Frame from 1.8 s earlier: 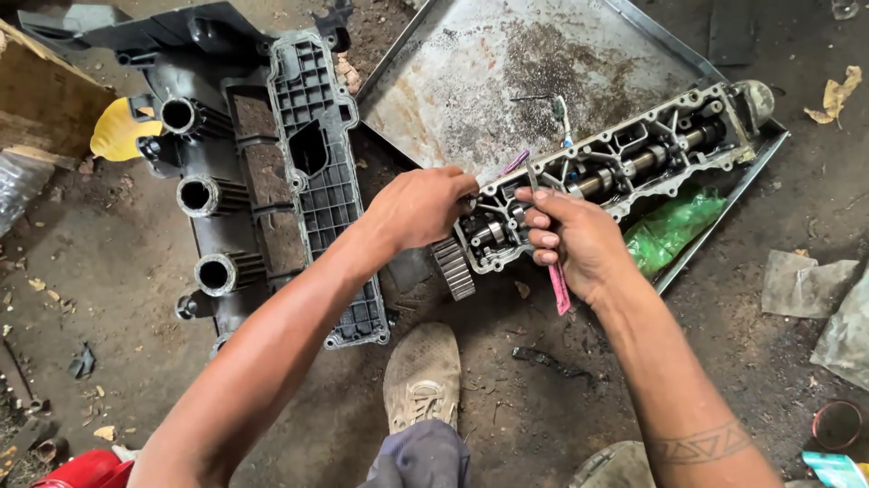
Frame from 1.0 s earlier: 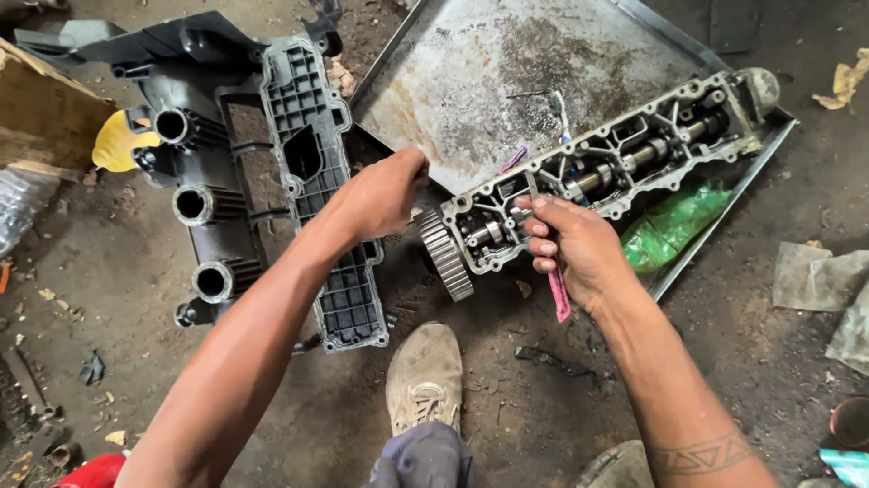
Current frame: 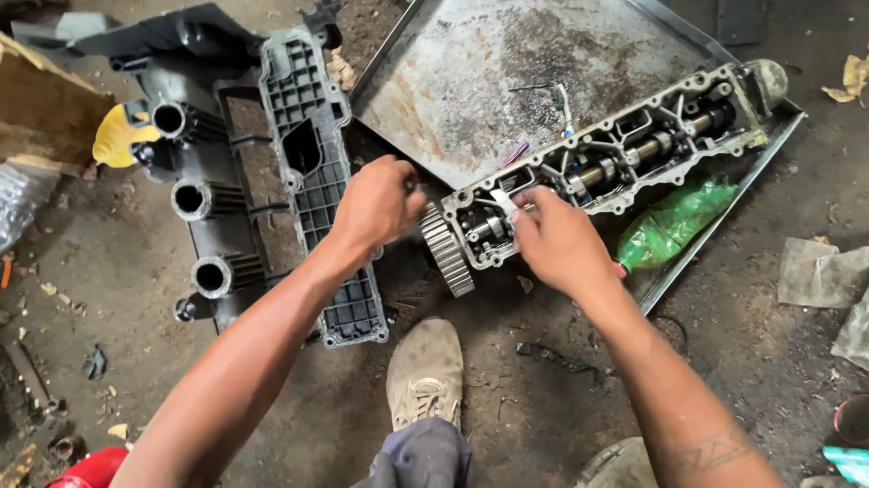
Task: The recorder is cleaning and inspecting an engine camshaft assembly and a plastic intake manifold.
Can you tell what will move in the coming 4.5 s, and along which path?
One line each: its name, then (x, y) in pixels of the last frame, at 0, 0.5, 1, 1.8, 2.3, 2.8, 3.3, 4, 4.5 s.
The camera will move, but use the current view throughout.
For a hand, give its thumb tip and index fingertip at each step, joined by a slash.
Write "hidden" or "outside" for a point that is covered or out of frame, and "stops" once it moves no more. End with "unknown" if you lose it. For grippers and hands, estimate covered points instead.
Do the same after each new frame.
pink-handled utility knife: (523, 222) (528, 218) (516, 216) hidden hidden (502, 190) (518, 170) (513, 183) (488, 175)
left hand: (417, 196)/(410, 187) (426, 202)/(434, 187) (422, 201)/(431, 188) (413, 205)/(429, 196) (412, 211)/(427, 196) (412, 211)/(424, 198) (406, 196)/(418, 191) stops
right hand: (515, 213)/(518, 205) (482, 193)/(472, 203) (470, 198)/(469, 203) (470, 206)/(479, 209) (489, 186)/(495, 188) (447, 208)/(450, 189) (457, 205)/(460, 195) (447, 204)/(450, 195) (470, 177)/(482, 171)

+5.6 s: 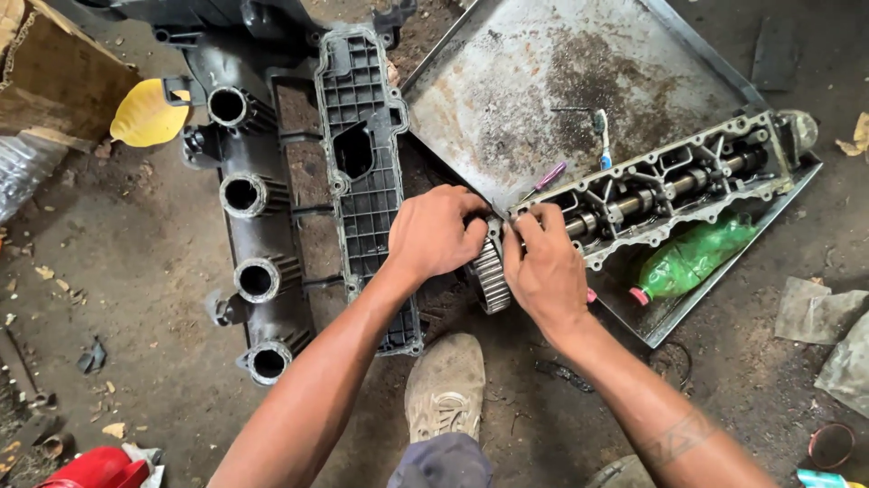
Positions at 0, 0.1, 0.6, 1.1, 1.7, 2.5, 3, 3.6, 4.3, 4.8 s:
pink-handled utility knife: (547, 256) (545, 259) (549, 259) hidden hidden (706, 156) (697, 156) (633, 265) (645, 227) (541, 210)
right hand: (507, 230)/(516, 225) (506, 232)/(512, 225) (510, 236)/(514, 230) (537, 220)/(545, 228) (584, 202)/(584, 212) (704, 150)/(705, 133) (700, 151)/(698, 149) (641, 171)/(640, 175) (638, 169)/(633, 169) (558, 212)/(550, 199)

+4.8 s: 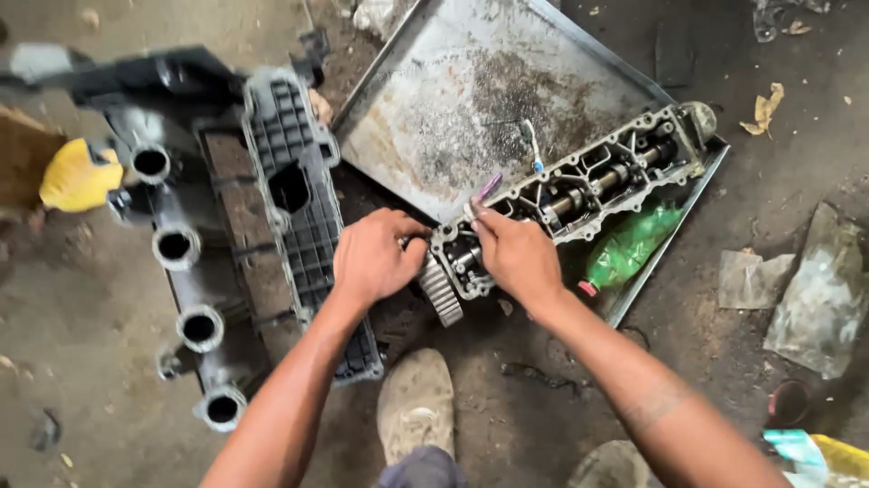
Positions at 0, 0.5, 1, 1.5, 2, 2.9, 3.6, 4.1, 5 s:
pink-handled utility knife: (479, 221) (504, 207) (536, 184) (528, 190) (548, 195) (584, 206) (598, 258) (555, 256) (543, 243)
left hand: (419, 242)/(427, 232) (416, 242)/(424, 232) (413, 244)/(423, 233) (412, 240)/(422, 229) (416, 240)/(424, 228) (444, 221)/(442, 215) (411, 179)/(409, 175) (439, 222)/(433, 215) (426, 230)/(434, 221)
right hand: (495, 221)/(486, 210) (504, 211)/(501, 205) (538, 186)/(536, 192) (514, 197)/(515, 183) (491, 226)/(484, 195) (581, 207)/(584, 196) (591, 207)/(593, 195) (543, 224)/(540, 203) (465, 229)/(463, 216)

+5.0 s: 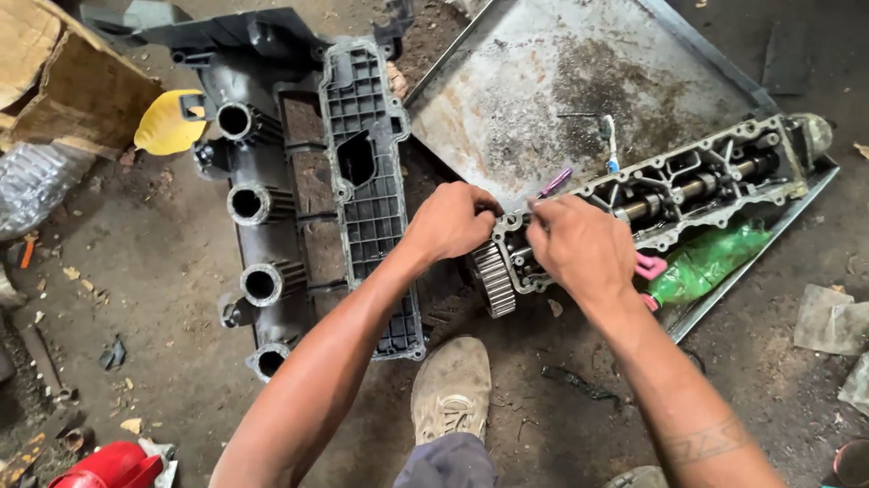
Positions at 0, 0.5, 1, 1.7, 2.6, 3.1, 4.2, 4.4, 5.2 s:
pink-handled utility knife: (614, 248) (598, 249) (601, 249) hidden (586, 256) (607, 218) (575, 210) (573, 209) (567, 205)
left hand: (487, 217)/(495, 209) (487, 217)/(492, 208) (484, 222)/(491, 214) (481, 225)/(489, 216) (471, 201)/(472, 185) (454, 194)/(464, 176) (494, 222)/(494, 213) stops
right hand: (530, 222)/(529, 208) (515, 229)/(517, 216) (521, 218)/(525, 210) (516, 235)/(522, 235) (524, 218)/(516, 218) (522, 213)/(514, 211) (559, 209)/(567, 213) (522, 220)/(526, 224) (527, 225)/(527, 221)

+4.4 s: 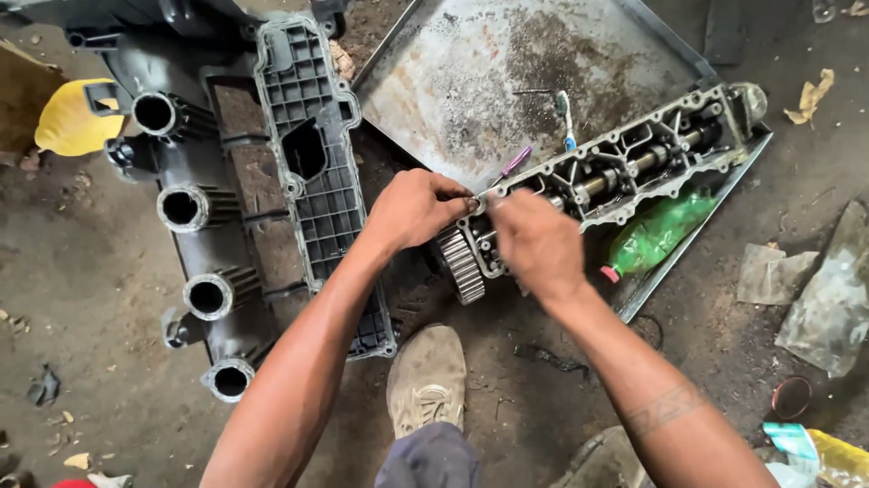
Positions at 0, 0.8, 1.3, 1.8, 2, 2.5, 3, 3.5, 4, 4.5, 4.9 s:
pink-handled utility knife: (547, 190) (541, 185) (537, 183) hidden hidden hidden (552, 175) (569, 195) (596, 216) (603, 231) (613, 231)
left hand: (469, 207)/(468, 198) (465, 207)/(467, 197) (461, 207)/(463, 196) (466, 208)/(469, 198) (466, 209)/(470, 198) (468, 207)/(471, 197) (472, 203)/(477, 193) (519, 186)/(515, 177) (423, 179)/(424, 168) (506, 205)/(494, 186) (506, 204)/(496, 186)
right hand: (498, 204)/(501, 207) (503, 208)/(502, 204) (528, 196)/(522, 205) (543, 182)/(549, 183) (519, 198)/(524, 200) (524, 193)/(531, 207) (542, 179)/(541, 193) (568, 197)/(574, 202) (602, 228)/(602, 214) (551, 184)/(554, 187) (573, 181)/(578, 187)

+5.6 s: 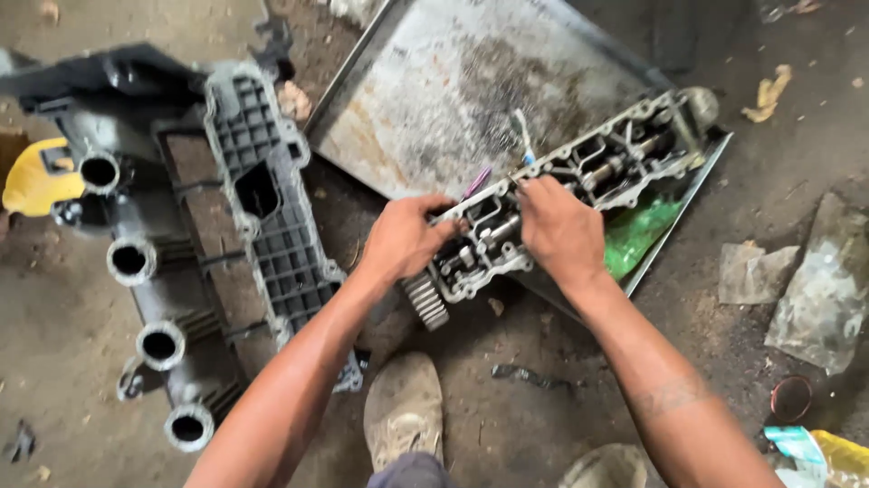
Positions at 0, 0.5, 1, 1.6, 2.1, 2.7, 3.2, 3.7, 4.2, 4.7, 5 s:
pink-handled utility knife: hidden hidden hidden hidden hidden (597, 175) (598, 169) (602, 151) (607, 135) (608, 178) hidden
left hand: (461, 225)/(455, 209) (464, 223)/(458, 207) (463, 221)/(454, 204) (469, 177)/(484, 163) (488, 162)/(497, 152) (513, 173)/(523, 171) (417, 179)/(428, 141) (497, 223)/(487, 194) (491, 222)/(483, 192) stops
right hand: (539, 190)/(536, 192) (541, 191)/(536, 191) (534, 195)/(530, 195) (542, 179)/(536, 183) (592, 148)/(594, 156) (600, 179)/(606, 178) (603, 173)/(605, 169) (571, 180)/(572, 181) (608, 139)/(609, 143) (570, 165)/(566, 158) (659, 119)/(661, 116)

